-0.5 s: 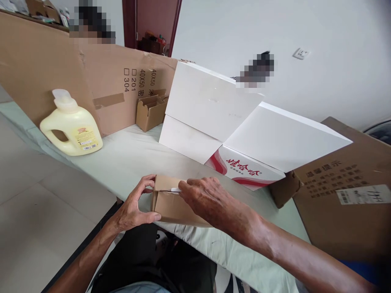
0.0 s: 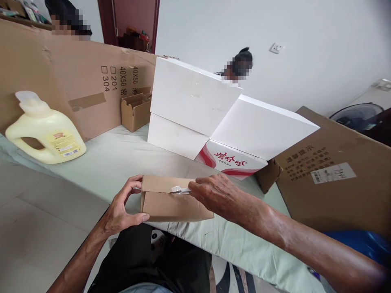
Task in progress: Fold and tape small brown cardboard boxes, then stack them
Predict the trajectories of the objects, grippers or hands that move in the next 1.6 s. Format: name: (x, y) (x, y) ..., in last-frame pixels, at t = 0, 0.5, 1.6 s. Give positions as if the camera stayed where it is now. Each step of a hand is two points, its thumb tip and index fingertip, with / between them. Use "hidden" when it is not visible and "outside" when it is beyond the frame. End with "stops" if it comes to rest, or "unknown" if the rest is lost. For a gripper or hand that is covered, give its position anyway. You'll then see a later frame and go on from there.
white utility knife: (182, 190) (228, 188) (237, 236)
left hand: (146, 212)/(142, 190) (147, 211)/(148, 176) (141, 192)/(165, 183)
right hand: (208, 188)/(202, 198) (230, 193)/(226, 195) (184, 217)/(188, 193)

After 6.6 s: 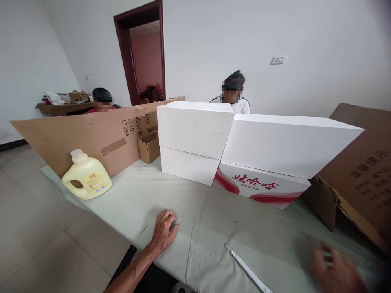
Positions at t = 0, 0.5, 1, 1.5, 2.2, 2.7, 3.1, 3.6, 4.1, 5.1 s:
small brown cardboard box: hidden (142, 152) (127, 161) (126, 160) (134, 199) (182, 254) (182, 246) (184, 239) (185, 232) (182, 232)
white utility knife: (249, 270) (249, 270) (249, 270) (249, 270) (249, 270) (249, 270) (249, 270) (249, 270) (246, 258) (174, 222)
left hand: (175, 225)/(176, 224) (174, 225)/(176, 222) (126, 167)/(109, 157) (124, 158)/(115, 161) (118, 196)/(109, 190) (160, 208)/(157, 213) (141, 236)/(152, 205) (146, 274)/(150, 205) (156, 259)/(152, 210) (160, 260)/(152, 221)
right hand: (302, 247)/(299, 243) (259, 237)/(257, 238) (257, 237)/(257, 239) (257, 238)/(256, 238) (255, 236)/(253, 231) outside/(219, 234) (211, 271)/(207, 232) (215, 268)/(213, 243) (251, 263)/(256, 272) (182, 219)/(192, 230)

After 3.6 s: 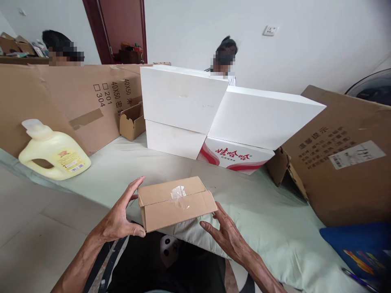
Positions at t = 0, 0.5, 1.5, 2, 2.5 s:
white utility knife: (214, 215) (221, 211) (150, 189) (163, 186) (229, 178)
left hand: (144, 234)/(141, 178) (151, 222)/(144, 183) (155, 222)/(145, 192) (154, 221)/(145, 193) (152, 220)/(146, 194)
right hand: (202, 221)/(200, 204) (227, 213)/(229, 219) (176, 187)/(186, 195) (182, 184)/(195, 191) (239, 178)/(237, 179)

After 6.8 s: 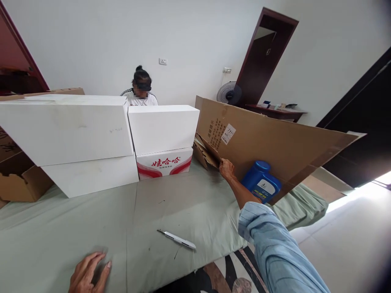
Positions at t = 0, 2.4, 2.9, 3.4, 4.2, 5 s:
small brown cardboard box: (209, 152) hidden (190, 167) stops
small brown cardboard box: hidden outside (32, 246) (92, 273) (95, 262) (87, 256)
white utility knife: (178, 240) (178, 240) (178, 240) hidden hidden (169, 214)
left hand: (106, 263)/(106, 257) outside outside (38, 263)/(63, 273) outside/(16, 266) outside/(33, 252)

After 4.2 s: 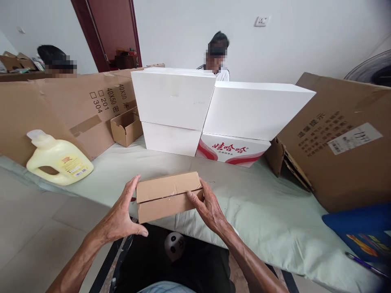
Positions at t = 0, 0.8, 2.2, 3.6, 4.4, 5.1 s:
small brown cardboard box: (170, 197) (167, 190) (165, 194) (162, 192) (165, 192) (165, 191)
white utility knife: hidden (224, 198) (168, 187) (159, 183) (169, 183) (221, 202)
left hand: (144, 223)/(137, 175) (147, 203)/(141, 172) (148, 211)/(140, 174) (148, 209)/(139, 172) (146, 206)/(139, 174) (138, 192)/(140, 181)
right hand: (188, 191)/(191, 177) (227, 203)/(228, 208) (169, 182)/(188, 189) (164, 180)/(168, 186) (175, 176)/(184, 184) (226, 205)/(223, 203)

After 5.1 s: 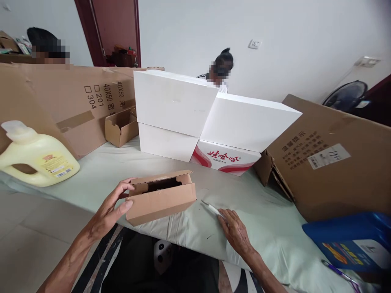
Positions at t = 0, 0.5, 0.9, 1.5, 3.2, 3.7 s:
small brown cardboard box: (161, 198) (162, 198) (163, 199) (161, 198) outside (285, 170)
white utility knife: (213, 210) hidden hidden hidden (217, 219) (217, 219)
left hand: (132, 198)/(134, 186) (132, 187)/(143, 181) (129, 198)/(150, 189) (119, 204)/(122, 191) unknown
right hand: (219, 214)/(216, 211) (182, 212)/(181, 182) (184, 206)/(190, 208) (186, 211)/(183, 203) (380, 224)/(353, 238) (290, 181)/(296, 181)

